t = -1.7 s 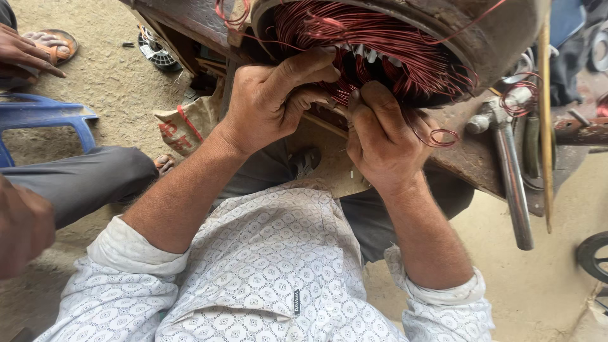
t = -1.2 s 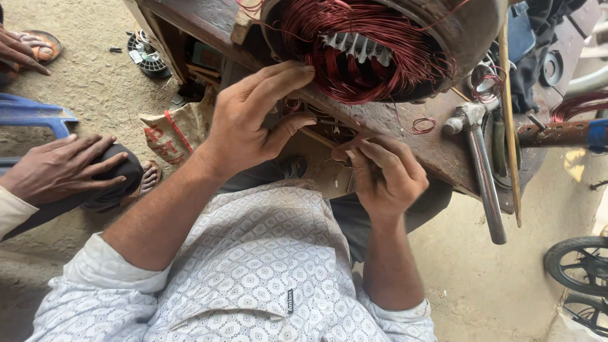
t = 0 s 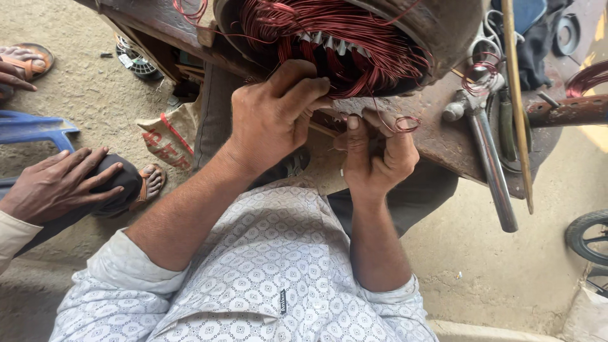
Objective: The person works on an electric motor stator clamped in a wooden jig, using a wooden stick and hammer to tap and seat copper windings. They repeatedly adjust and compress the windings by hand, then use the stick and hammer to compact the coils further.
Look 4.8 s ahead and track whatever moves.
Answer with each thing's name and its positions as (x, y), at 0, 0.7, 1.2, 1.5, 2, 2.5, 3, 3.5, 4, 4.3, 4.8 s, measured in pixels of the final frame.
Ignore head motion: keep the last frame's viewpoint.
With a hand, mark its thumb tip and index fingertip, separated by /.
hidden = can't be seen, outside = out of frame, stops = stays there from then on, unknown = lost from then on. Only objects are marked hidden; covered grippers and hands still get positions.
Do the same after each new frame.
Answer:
left hand: (326, 97)/(323, 83) (327, 98)/(323, 84) (275, 107)/(264, 86) (264, 105)/(254, 87) (250, 81)/(238, 84) (260, 100)/(273, 115) (302, 115)/(288, 134) (284, 128)/(280, 137) (301, 152)/(291, 158) (308, 168)/(296, 163) (311, 166)/(298, 161)
right hand: (353, 118)/(367, 110) (337, 116)/(368, 91) (329, 140)/(346, 124) (330, 138)/(341, 127) (307, 145)/(312, 136) (311, 144)/(317, 139) (312, 147)/(317, 141) (336, 124)/(337, 117) (365, 116)/(360, 105) (362, 128)/(372, 108) (376, 138)/(409, 123)

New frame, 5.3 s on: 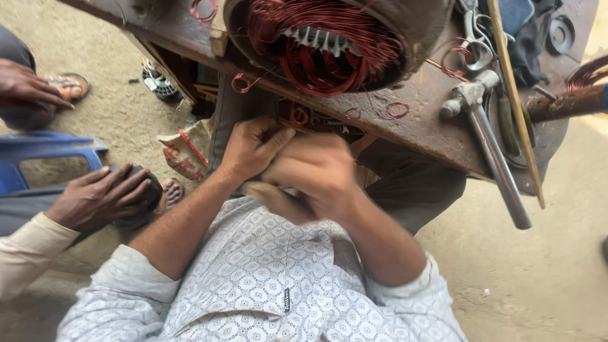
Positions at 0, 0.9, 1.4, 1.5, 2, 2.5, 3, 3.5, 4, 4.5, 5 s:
electric motor stator with copper windings: (333, 36) (333, 36) (333, 36) (333, 36) (333, 36) (331, 35) (332, 21) (335, 15) (338, 23) stops
left hand: (291, 130)/(286, 132) (291, 148)/(287, 134) (284, 156)/(282, 142) (285, 154)/(283, 142) (283, 150)/(279, 141) (326, 116)/(320, 90) (330, 102)/(322, 67) (321, 90)/(316, 75) (289, 139)/(271, 120) (286, 141)/(275, 133) (303, 173)/(296, 162)
right hand: (256, 191)/(271, 188) (239, 121)/(250, 122) (226, 207)/(253, 184) (238, 122)/(260, 126) (275, 146)/(280, 134) (334, 115)/(342, 102) (330, 105)/(354, 89) (344, 101)/(351, 90) (336, 155)/(347, 154) (337, 172)/(343, 173) (365, 143)/(372, 146)

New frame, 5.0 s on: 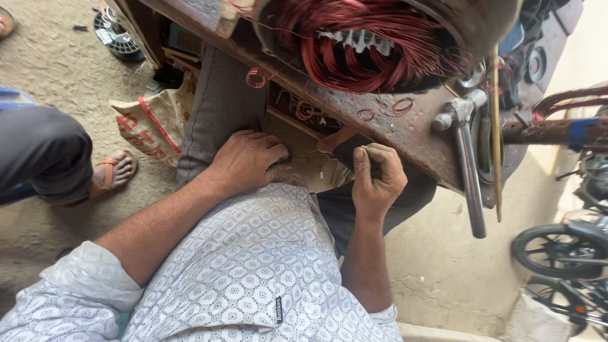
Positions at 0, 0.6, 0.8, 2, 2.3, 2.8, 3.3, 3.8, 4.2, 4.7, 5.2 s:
electric motor stator with copper windings: (375, 36) (375, 36) (375, 36) (383, 23) (388, 17) outside (375, 39) stops
left hand: (288, 169)/(281, 156) (286, 169)/(283, 156) (284, 168)/(284, 155) (352, 125)/(352, 106) (338, 102)/(349, 77) (339, 100)/(343, 72) (281, 139)/(275, 122) (285, 159)/(278, 143) (275, 171)/(272, 157) (285, 161)/(278, 147) (305, 134)/(302, 129)
right hand: (359, 149)/(365, 152) (405, 113)/(414, 108) (427, 110)/(438, 109) (391, 77)/(467, 65) (391, 83)/(463, 76) (368, 90)/(450, 66) (377, 158)/(392, 150) (350, 150)/(363, 137) (362, 109)/(361, 108) (403, 118)/(398, 104) (403, 109)/(406, 107)

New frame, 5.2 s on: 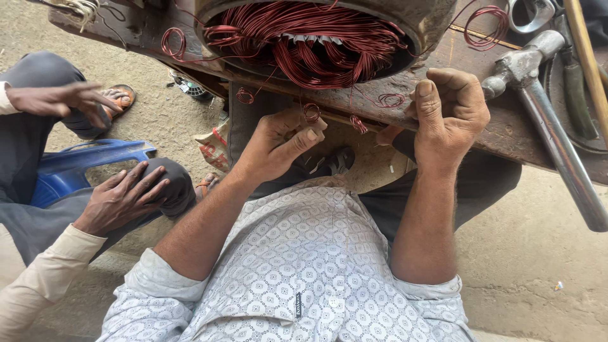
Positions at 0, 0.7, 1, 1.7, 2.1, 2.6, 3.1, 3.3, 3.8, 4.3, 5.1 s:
electric motor stator with copper windings: (318, 33) (318, 33) (318, 33) (318, 33) (318, 33) (318, 33) (326, 15) (325, 20) (322, 22) (318, 29) (322, 29)
left hand: (314, 135)/(320, 129) (316, 140)/(307, 132) (327, 138)/(317, 131) (431, 147)/(412, 123) (340, 149)/(329, 149) (263, 95)/(214, 63) (284, 39)/outside (272, 37)/outside (268, 45)/outside (274, 64)/(191, 13) (290, 118)/(305, 134)

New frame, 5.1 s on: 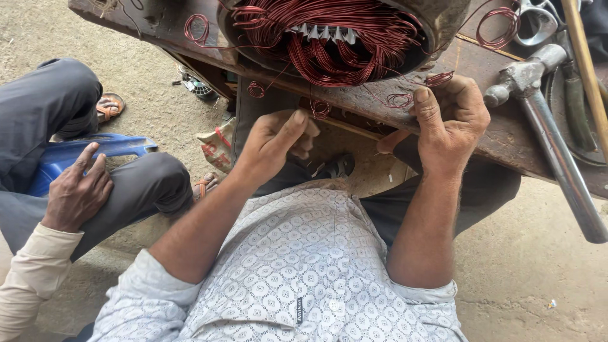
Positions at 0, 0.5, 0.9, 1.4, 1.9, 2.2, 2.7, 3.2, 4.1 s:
electric motor stator with copper windings: (334, 30) (334, 30) (334, 30) (334, 30) (334, 30) (334, 30) (342, 15) (342, 18) (331, 25)
left hand: (297, 116)/(310, 133) (320, 107)/(318, 124) (319, 114)/(313, 116) (266, 129)/(256, 134) (242, 127)/(232, 125) (274, 96)/(234, 70) (255, 50)/(229, 6) (258, 54)/outside (253, 59)/outside
right hand: (418, 88)/(430, 84) (418, 88)/(430, 83) (418, 89)/(430, 84) (416, 91)/(429, 84) (414, 92)/(426, 83) (421, 93)/(428, 93) (286, 105)/(320, 45) (274, 102)/(312, 39) (269, 115)/(311, 46)

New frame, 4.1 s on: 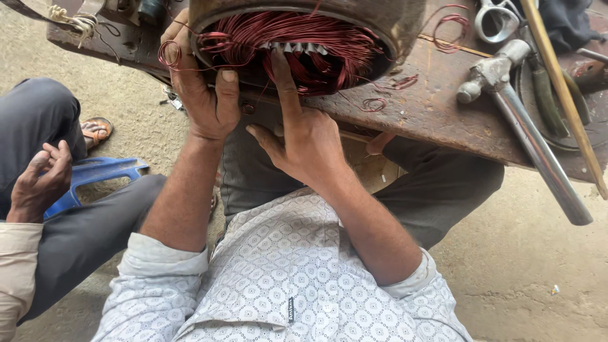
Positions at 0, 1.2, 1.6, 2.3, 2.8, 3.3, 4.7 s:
electric motor stator with copper windings: (304, 36) outside stops
left hand: (231, 74)/(199, 16) (228, 189)/(229, 191) (230, 194)/(234, 184) (239, 194)/(245, 178) (235, 199)/(231, 186) (229, 204)/(225, 191) (222, 169)/(219, 161)
right hand: (252, 127)/(286, 58) (488, 57)/(486, 64) (483, 54)/(482, 60) (480, 45)/(488, 45) (485, 54)/(492, 50) (486, 47)/(492, 45) (437, 58)/(459, 45)

